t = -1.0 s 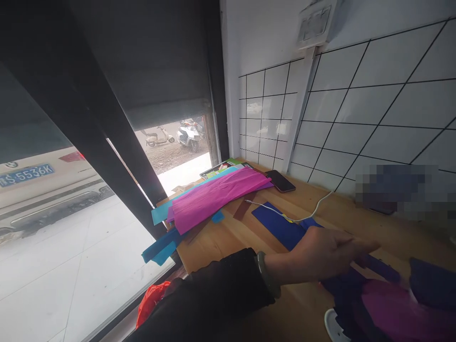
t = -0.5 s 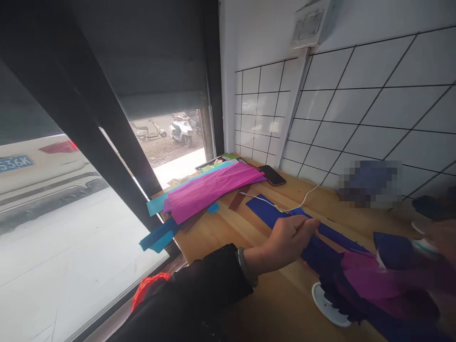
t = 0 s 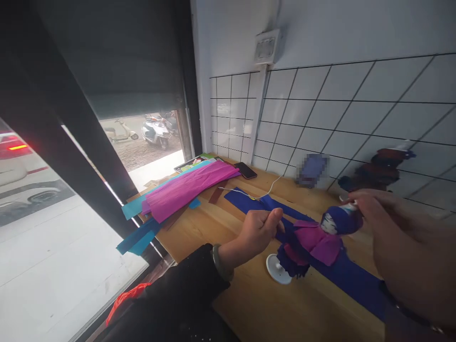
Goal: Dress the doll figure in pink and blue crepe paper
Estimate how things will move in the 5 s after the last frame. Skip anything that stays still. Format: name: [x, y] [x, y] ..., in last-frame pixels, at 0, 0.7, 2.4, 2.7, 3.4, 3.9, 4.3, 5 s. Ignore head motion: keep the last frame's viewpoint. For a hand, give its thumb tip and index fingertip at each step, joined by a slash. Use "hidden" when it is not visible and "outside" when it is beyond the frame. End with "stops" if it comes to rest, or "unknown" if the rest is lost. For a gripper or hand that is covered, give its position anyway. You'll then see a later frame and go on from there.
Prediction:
doll figure in pink and blue crepe paper on a white stand: [313, 242] [352, 250] [330, 243] [323, 246] [316, 249] [312, 237] [313, 236] [314, 234]
left hand: [281, 209]/[284, 234] [349, 265]/[344, 237] unknown

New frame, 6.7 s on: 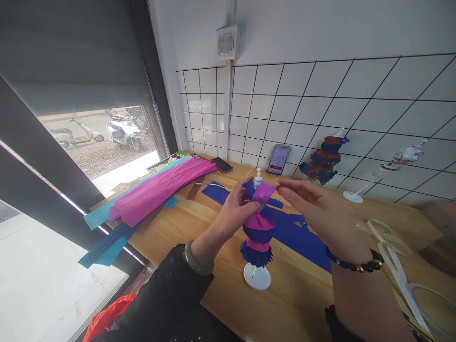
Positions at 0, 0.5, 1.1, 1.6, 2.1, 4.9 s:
doll figure in pink and blue crepe paper on a white stand: [259, 224] [243, 224] [241, 220] [242, 217] [243, 217] [247, 206]
left hand: [262, 203]/[255, 179] [248, 200]/[243, 179] [246, 198]/[245, 186] [249, 198]/[243, 188] [248, 197]/[242, 187] [258, 190]/[263, 183]
right hand: [280, 187]/[278, 183] [258, 217]/[255, 200] [275, 208]/[273, 202] [255, 214]/[248, 213] [245, 219]/[235, 209] unknown

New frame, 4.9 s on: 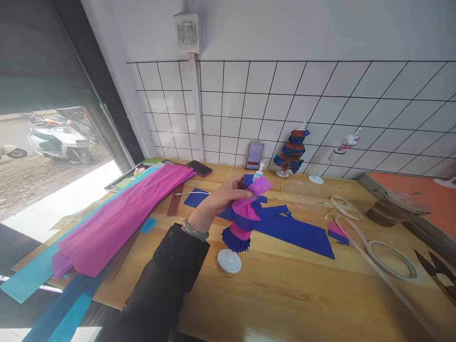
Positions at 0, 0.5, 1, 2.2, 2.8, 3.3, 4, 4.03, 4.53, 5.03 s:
doll figure in pink and blue crepe paper on a white stand: [244, 215] [245, 225] [247, 229] [252, 231] [251, 230] [253, 229] [255, 230] [255, 230] [255, 231] [241, 220]
black and yellow thread snips: [440, 274] [351, 253] [298, 234] [284, 236] [284, 236] [284, 236] [286, 237] [286, 238] [285, 240] [292, 259]
left hand: [254, 195]/[255, 186] [249, 190]/[260, 192] [254, 189]/[265, 194] [259, 195]/[273, 197] [259, 194]/[271, 197] [262, 198]/[279, 200] [262, 199]/[282, 195] [262, 199]/[282, 195] [263, 201]/[281, 195] [244, 186]/[259, 186]

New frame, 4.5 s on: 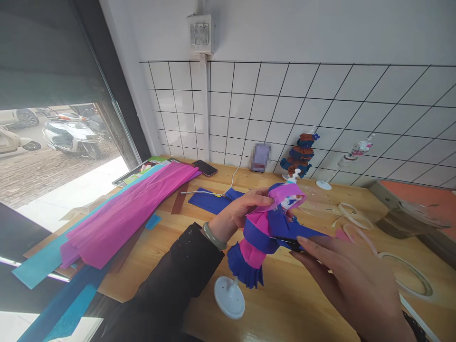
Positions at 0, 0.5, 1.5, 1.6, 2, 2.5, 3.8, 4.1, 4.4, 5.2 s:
doll figure in pink and blue crepe paper on a white stand: [261, 234] [247, 222] [247, 216] [254, 221] [284, 240] [290, 248] [300, 261] stops
black and yellow thread snips: [294, 245] [299, 265] [297, 267] [298, 267] [330, 281] stops
left hand: [271, 204]/[289, 198] [252, 187]/[267, 188] [255, 189]/[272, 163] [267, 197]/[277, 164] [308, 238]/[306, 179] [322, 261]/[316, 192] [307, 220]/[317, 215] [307, 220]/[316, 218] [305, 218]/[311, 221] [297, 224]/[313, 227]
right hand: [304, 254]/[297, 243] [301, 272]/[296, 253] [304, 273]/[294, 264] [304, 273]/[295, 265] [348, 220]/[331, 204] [351, 217]/[330, 220] [352, 212]/[333, 215] [350, 215]/[331, 221] [349, 215]/[328, 218] [348, 212]/[328, 217]

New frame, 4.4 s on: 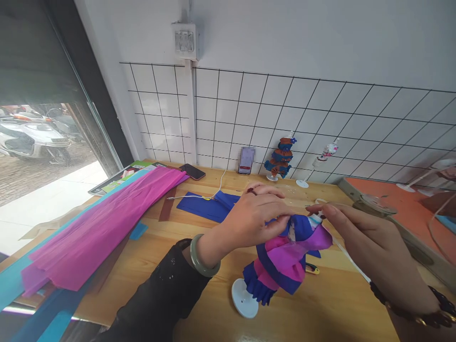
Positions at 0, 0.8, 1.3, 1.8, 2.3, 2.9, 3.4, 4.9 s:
doll figure in pink and blue crepe paper on a white stand: [284, 256] [286, 257] [289, 252] [291, 251] [291, 248] [287, 246] [287, 245] [325, 253]
left hand: [288, 215]/[294, 217] [282, 221]/[295, 222] [299, 219]/[293, 218] [306, 224]/[305, 231] [307, 213]/[298, 224] [301, 219]/[296, 224] [300, 217]/[296, 222] [280, 254]/[291, 246]
right hand: [323, 209]/[307, 213] [322, 207]/[307, 212] [340, 204]/[321, 206] [331, 203]/[315, 207] [333, 209]/[316, 212] [330, 207]/[314, 211] [332, 206]/[316, 212] [361, 190]/[351, 201]

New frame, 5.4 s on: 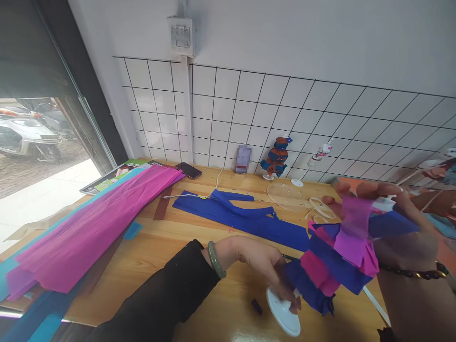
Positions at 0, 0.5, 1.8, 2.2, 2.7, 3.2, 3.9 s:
doll figure in pink and blue crepe paper on a white stand: [338, 256] [310, 215] [270, 209] [269, 206] [255, 194] [265, 200] [275, 211]
black and yellow thread snips: [291, 259] [291, 259] [291, 259] [291, 259] [280, 258] [301, 250] [313, 218]
left hand: [285, 315]/[296, 317] [280, 251]/[280, 254] [260, 242]/[258, 248] [257, 239]/[254, 246] [249, 227]/[245, 236] [259, 236]/[257, 245] [261, 244]/[259, 256]
right hand: [394, 191]/[383, 198] [375, 199]/[338, 197] [279, 219]/[275, 202] [286, 216]/[281, 201] [289, 268]/[280, 260] [310, 256]/[301, 246] [315, 227]/[310, 212]

